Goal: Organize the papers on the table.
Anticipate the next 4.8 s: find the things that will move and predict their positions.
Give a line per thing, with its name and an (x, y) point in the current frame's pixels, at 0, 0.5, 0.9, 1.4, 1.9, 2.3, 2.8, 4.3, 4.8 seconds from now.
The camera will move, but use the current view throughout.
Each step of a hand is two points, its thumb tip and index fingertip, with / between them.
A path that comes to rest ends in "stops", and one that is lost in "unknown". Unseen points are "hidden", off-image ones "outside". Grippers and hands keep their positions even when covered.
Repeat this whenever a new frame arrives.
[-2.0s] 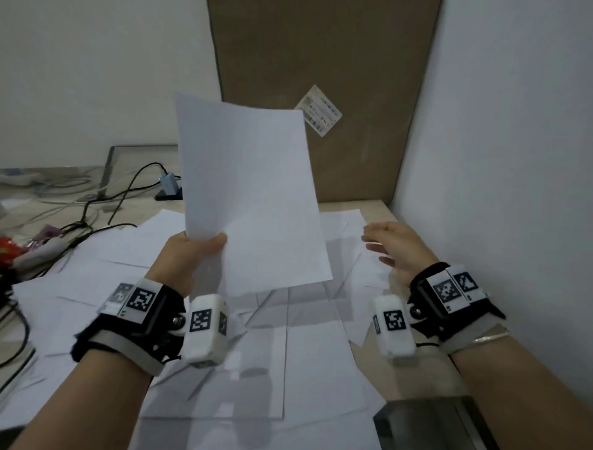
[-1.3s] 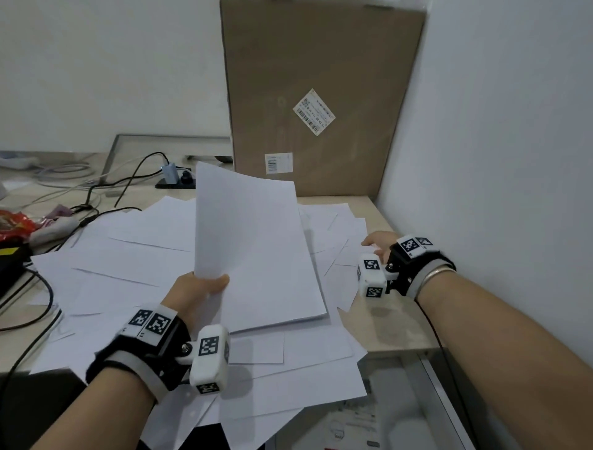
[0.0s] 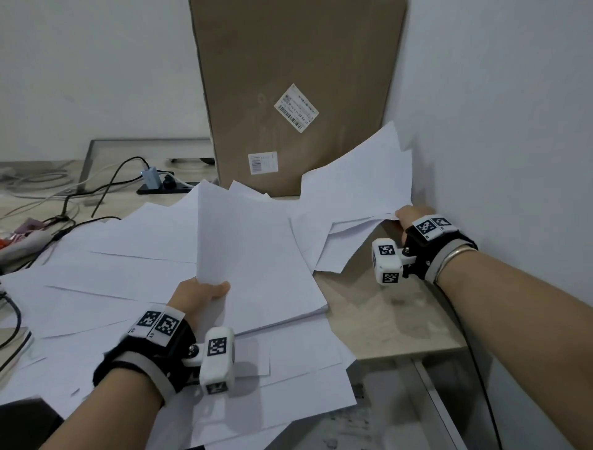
stack of white paper: (255, 262) (259, 307) (275, 323) (267, 324) (268, 334) (273, 337) (275, 324) (307, 253) (313, 278)
few loose white sheets: (357, 190) (415, 156) (360, 213) (325, 273) (325, 264) (314, 273) (293, 294) hidden hidden
left hand: (230, 284)/(220, 287) (238, 320)/(226, 331) (248, 314)/(258, 328) (283, 323)/(287, 330) (247, 307)/(259, 317) (251, 332)/(256, 330) (269, 324)/(262, 332) (225, 251)/(225, 230) (253, 272)/(245, 239)
right hand: (393, 218)/(397, 221) (434, 191)/(428, 186) (397, 258)/(392, 248) (348, 312)/(351, 311) (365, 306)/(363, 296) (375, 283)/(382, 288) (325, 333)/(332, 358) (384, 268)/(371, 238) (382, 248)/(384, 224)

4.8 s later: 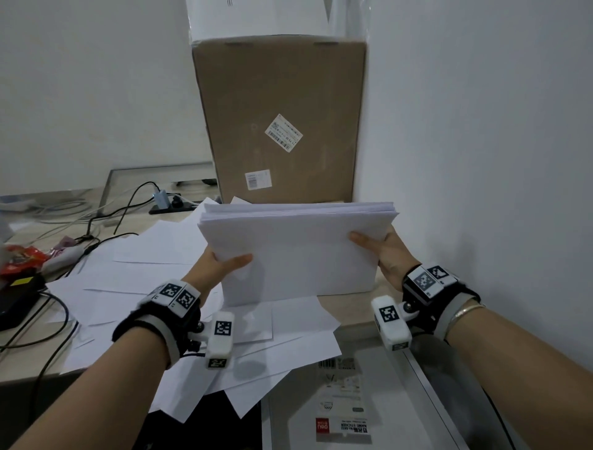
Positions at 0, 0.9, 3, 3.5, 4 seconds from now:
stack of white paper: (298, 254) (299, 234) (364, 278) stops
fanned bunch of white sheets: (152, 276) (152, 276) (152, 276) (189, 295) (196, 295)
left hand: (254, 256)/(247, 236) (256, 243)/(251, 242) (159, 350)/(145, 350) (154, 332)/(157, 345) (165, 334)/(167, 342)
right hand: (349, 231)/(356, 218) (345, 259)/(349, 256) (311, 309)/(310, 302) (316, 309)/(318, 306) (308, 318)/(308, 322)

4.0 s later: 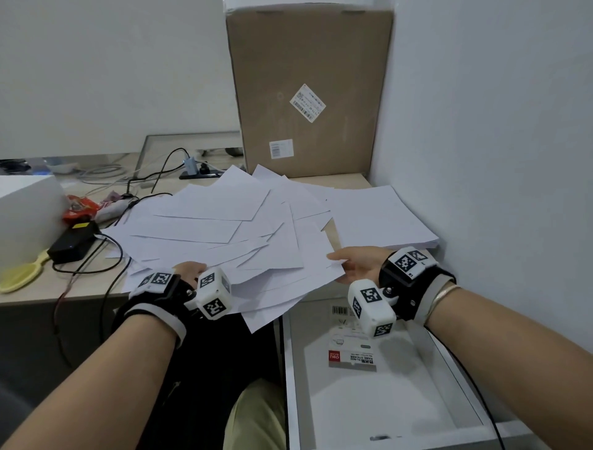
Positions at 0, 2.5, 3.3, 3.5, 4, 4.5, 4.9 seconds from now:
fanned bunch of white sheets: (232, 237) (248, 206) (244, 209) (238, 212) (253, 213) (253, 209) (245, 180)
left hand: (204, 268)/(207, 273) (217, 241)/(220, 241) (225, 233)/(230, 237) (224, 227)/(233, 236) (229, 225)/(227, 235) (221, 246)/(219, 250) (224, 217)/(223, 212)
right hand: (327, 262)/(327, 265) (417, 137)/(423, 124) (287, 123)/(282, 131) (275, 178)/(263, 179) (258, 258)/(256, 244) (278, 226)/(276, 223) (306, 188)/(319, 187)

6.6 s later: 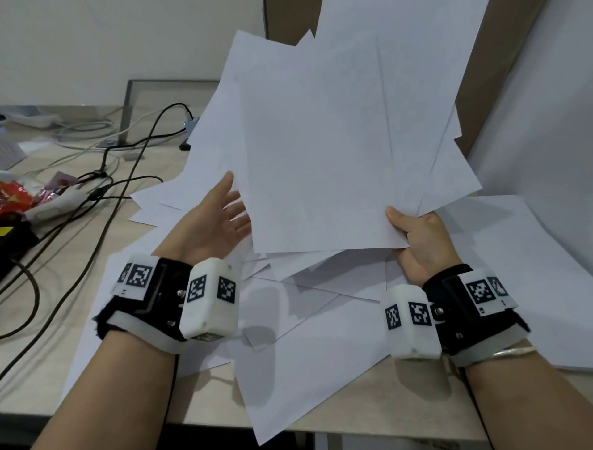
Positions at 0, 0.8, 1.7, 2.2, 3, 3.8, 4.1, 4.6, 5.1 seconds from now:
fanned bunch of white sheets: (329, 153) (319, 176) (317, 226) (314, 223) (327, 163) (322, 168) (326, 176) (312, 222) (303, 192)
left hand: (234, 173)/(259, 189) (262, 209)/(262, 210) (267, 211)/(276, 224) (253, 228)/(257, 222) (252, 168)/(256, 159) (261, 175)/(266, 168) (265, 200)/(270, 194) (268, 222)/(265, 206) (241, 203)/(241, 191)
right hand: (383, 211)/(381, 198) (376, 229)/(369, 214) (402, 222)/(392, 210) (400, 225)/(389, 216) (410, 183)/(414, 168) (398, 198)/(399, 184) (397, 201)/(400, 189) (384, 228)/(374, 215) (381, 199)/(376, 206)

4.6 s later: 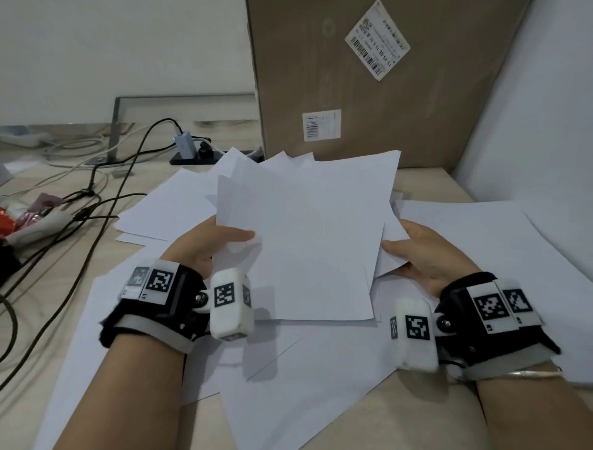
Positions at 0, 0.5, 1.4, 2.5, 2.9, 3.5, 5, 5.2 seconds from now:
fanned bunch of white sheets: (304, 237) (294, 206) (306, 198) (300, 172) (306, 176) (315, 186) (278, 152) (288, 158)
left hand: (258, 238)/(256, 222) (230, 220)/(231, 207) (235, 202)/(245, 194) (225, 162)/(227, 148) (230, 172)/(232, 156) (257, 202)/(238, 168) (224, 197)/(225, 189) (227, 197)/(229, 191)
right hand: (378, 241)/(367, 228) (374, 211)/(368, 218) (387, 229)/(385, 213) (395, 186)/(411, 211) (406, 185)/(405, 196) (402, 202)/(404, 185) (398, 213)/(383, 214) (403, 210)/(387, 212)

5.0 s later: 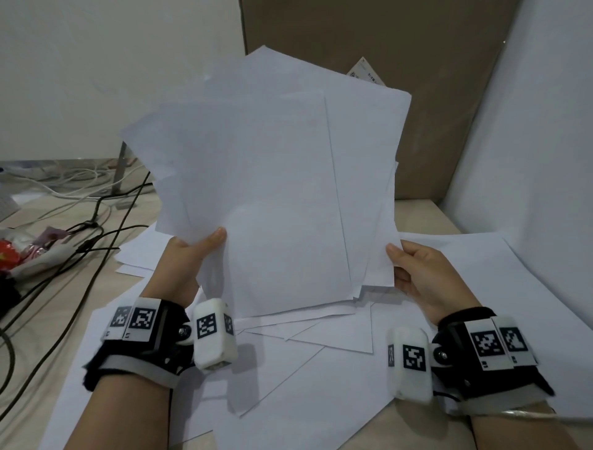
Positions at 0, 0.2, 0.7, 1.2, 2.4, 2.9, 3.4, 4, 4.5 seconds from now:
fanned bunch of white sheets: (273, 190) (283, 195) (286, 192) (289, 185) (298, 246) (297, 272) (291, 247) (296, 247) (300, 279)
single white sheet: hidden hidden hidden hidden (385, 229) (378, 257) (382, 233) (381, 190) (420, 175)
left hand: (222, 232)/(223, 223) (225, 232)/(227, 225) (227, 235)/(227, 226) (227, 246)/(231, 223) (236, 258)/(238, 254) (232, 274)/(237, 272) (225, 257)/(230, 249) (244, 258)/(249, 261) (251, 266)/(247, 267)
right hand: (387, 246)/(372, 247) (390, 244)/(376, 245) (386, 235)/(371, 233) (379, 247)/(371, 235) (382, 239)/(371, 243) (389, 271)/(382, 259) (393, 257)/(402, 267) (415, 227)/(423, 243) (485, 229)/(486, 241)

